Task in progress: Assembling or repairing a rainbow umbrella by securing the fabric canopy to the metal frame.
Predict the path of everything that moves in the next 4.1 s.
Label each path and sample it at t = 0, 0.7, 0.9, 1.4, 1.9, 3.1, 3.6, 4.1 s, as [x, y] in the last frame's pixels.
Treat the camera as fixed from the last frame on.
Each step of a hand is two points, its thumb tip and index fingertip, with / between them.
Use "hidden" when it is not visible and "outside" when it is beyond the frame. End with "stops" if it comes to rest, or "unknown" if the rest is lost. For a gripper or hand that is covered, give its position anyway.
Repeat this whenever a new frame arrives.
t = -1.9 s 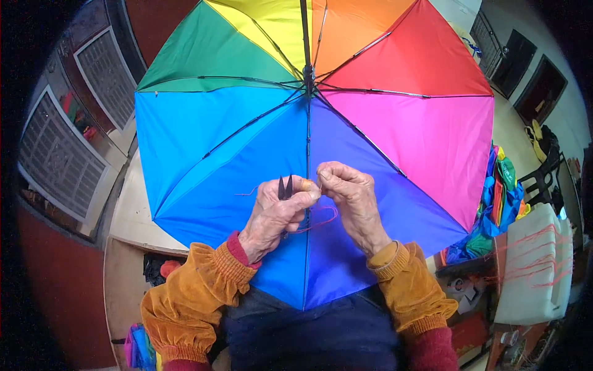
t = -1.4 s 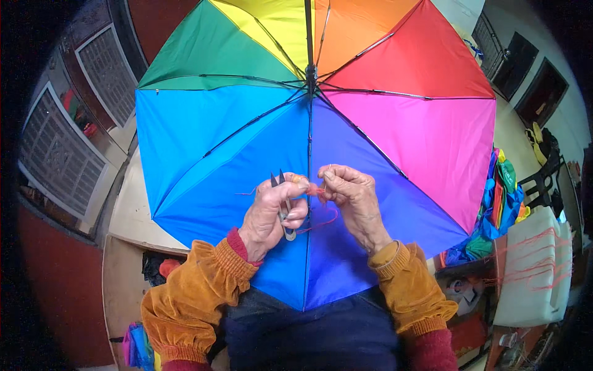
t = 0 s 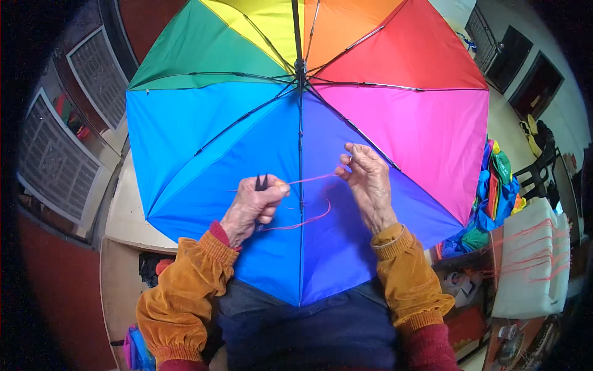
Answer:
black thread snips: [261, 198] [180, 163] [171, 172] [144, 207] [148, 202] hidden hidden hidden
needle with pink thread: [313, 180] [286, 226] [287, 220] [287, 207] [262, 224] [279, 246] [297, 231] [301, 224]
left hand: [288, 187]/[284, 193] [203, 156]/[202, 162] [190, 163]/[188, 170] [153, 189]/[152, 195] [157, 188]/[156, 191] [284, 243]/[279, 252] [264, 248]/[264, 252] [240, 228]/[239, 227]
right hand: [357, 145]/[351, 146] [342, 168]/[339, 167] [383, 161]/[384, 160] [441, 163]/[441, 163] [361, 193]/[362, 190] [341, 249]/[347, 248] [375, 213]/[380, 217] [367, 208]/[371, 216]

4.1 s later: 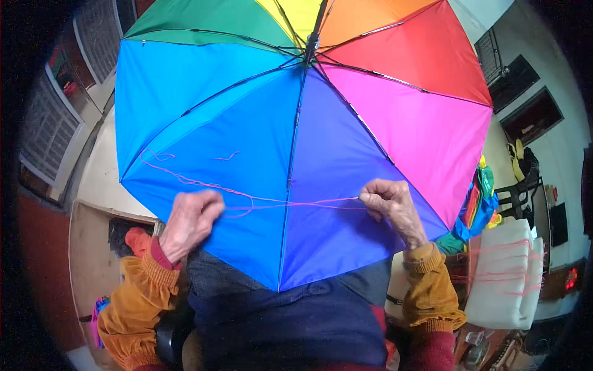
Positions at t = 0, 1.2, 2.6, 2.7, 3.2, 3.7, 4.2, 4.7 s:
black thread snips: hidden [253, 215] [116, 140] [104, 150] [73, 175] [254, 205] [260, 212] [258, 208]
needle with pink thread: [292, 203] [297, 189] [252, 140] [243, 152] [247, 217] [297, 203] [296, 191] [297, 184]
left hand: [225, 200]/[224, 198] [282, 198]/[286, 211] [108, 89]/[118, 89] [90, 99]/[98, 97] [59, 140]/[64, 136] [288, 177]/[291, 195] [291, 187]/[295, 204] [291, 186]/[295, 189]
right hand: [362, 196]/[364, 203] [322, 179]/[320, 185] [355, 181]/[354, 185] [374, 185]/[371, 186] [421, 191]/[420, 191] [308, 185]/[302, 183] [306, 178]/[302, 182] [306, 175]/[303, 177]

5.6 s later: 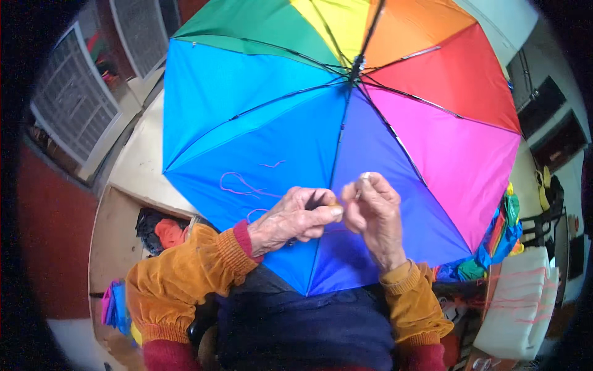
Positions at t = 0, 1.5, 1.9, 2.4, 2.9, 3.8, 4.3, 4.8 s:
rainbow umbrella: [346, 108] [346, 108] [346, 108] [346, 108] [342, 112] [333, 159] [324, 170] [327, 163]
black thread snips: [298, 224] hidden hidden hidden hidden hidden hidden [255, 241]
needle with pink thread: [347, 204] [492, 284] [479, 272] [453, 249] [407, 213] [453, 154] [407, 178] [397, 194]
left hand: [342, 211]/[336, 220] [182, 170]/[182, 167] [319, 136]/[313, 140] [309, 130]/[306, 129] [230, 131]/[224, 131] [353, 200]/[336, 196] [282, 261]/[282, 255] [290, 268]/[289, 264]
right hand: [367, 177]/[358, 182] [551, 233]/[551, 238] [461, 177]/[458, 179] [390, 182]/[390, 191] [336, 172]/[334, 179] [400, 159]/[398, 164] [341, 220]/[343, 217] [319, 247]/[321, 244]

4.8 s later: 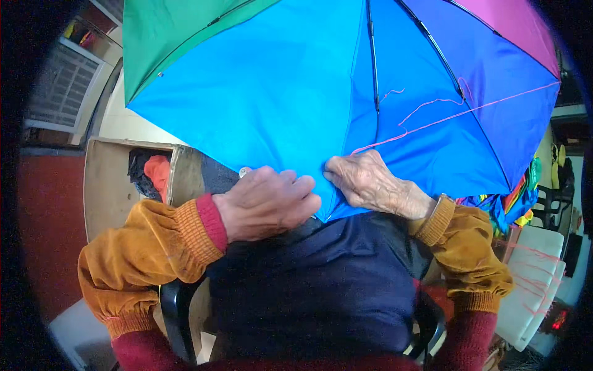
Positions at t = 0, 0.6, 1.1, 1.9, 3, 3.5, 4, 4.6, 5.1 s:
rainbow umbrella: [350, 65] [355, 54] [360, 16] [352, 4] [361, 33] stops
black thread snips: [248, 174] hidden hidden hidden [312, 130] [310, 132] [319, 128] [320, 129] [325, 126]
needle with pink thread: [440, 121] [445, 111] [473, 106] [464, 117] [449, 106] [446, 106] [445, 105] [432, 102] [436, 103]
left hand: [296, 207]/[295, 204] [274, 199]/[280, 191] [353, 122]/[338, 122] [332, 106]/[325, 104] [328, 109]/[331, 108] [327, 106]/[330, 109] [338, 100]/[336, 105] [324, 95]/[320, 102] [339, 102]/[334, 105]
right hand: [334, 179]/[337, 176] [346, 157]/[351, 157] [515, 106]/[510, 108] [422, 130]/[422, 134] [357, 121]/[358, 121] [357, 123]/[358, 122] [354, 110]/[351, 108] [348, 92]/[353, 105] [350, 93]/[352, 114]

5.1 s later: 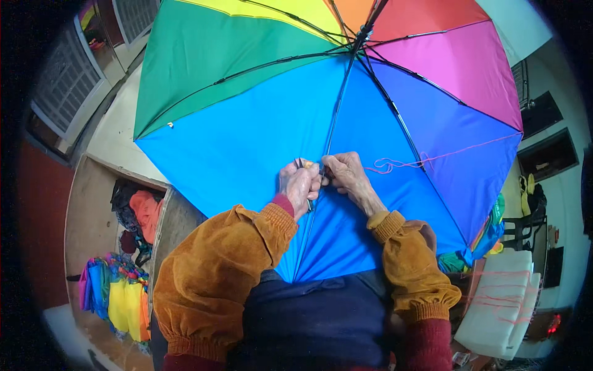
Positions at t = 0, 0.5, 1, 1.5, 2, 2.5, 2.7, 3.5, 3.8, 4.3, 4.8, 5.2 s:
rainbow umbrella: [340, 102] [336, 99] [342, 101] [343, 96] [342, 99] [343, 102] [345, 101] [346, 96] [346, 99] [353, 93] [394, 101] [406, 100]
needle with pink thread: [398, 165] [400, 163] [404, 165] [423, 194] [425, 194] [407, 158] [392, 156] [372, 180] [370, 182] [374, 191] [366, 182] [413, 180]
left hand: [318, 165]/[314, 168] [322, 168]/[318, 171] [320, 167]/[315, 170] [317, 166]/[316, 171] [319, 166]/[316, 172] [319, 169]/[317, 173] [327, 176]/[322, 177] [321, 176]/[321, 168] [317, 174]/[318, 164] [324, 171]/[327, 164] [367, 124]/[357, 132] [450, 160]/[442, 167]
right hand: [328, 158]/[328, 176] [327, 160]/[330, 174] [328, 170]/[333, 182] [468, 192]/[468, 189] [331, 175]/[330, 172] [367, 151]/[366, 153] [410, 144]/[408, 148] [390, 189]/[386, 194] [386, 216]/[383, 225] [379, 255]/[380, 253] [338, 243]/[343, 244] [315, 258]/[316, 252]

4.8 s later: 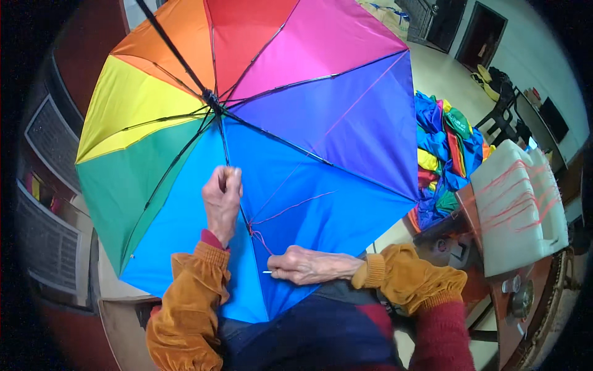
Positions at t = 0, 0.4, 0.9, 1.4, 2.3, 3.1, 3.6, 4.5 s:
rainbow umbrella: [246, 139] [263, 125] [273, 121] [347, 113] [345, 106] [342, 96] [261, 111] [238, 157]
black thread snips: hidden hidden hidden [395, 45] outside outside outside [230, 239]
needle with pink thread: [269, 218] [309, 186] [306, 196] [338, 174] [351, 164] [344, 227] [358, 164] [291, 197]
left hand: [239, 174]/[239, 184] [338, 139]/[336, 150] [360, 86]/[359, 92] [427, 36]/[424, 39] outside unknown
right hand: [275, 277]/[283, 275] [270, 297]/[269, 291] [252, 295]/[247, 292] [264, 297]/[260, 292] [268, 304]/[262, 298] [270, 300]/[261, 295] [269, 297]/[256, 290] [363, 141]/[368, 147]

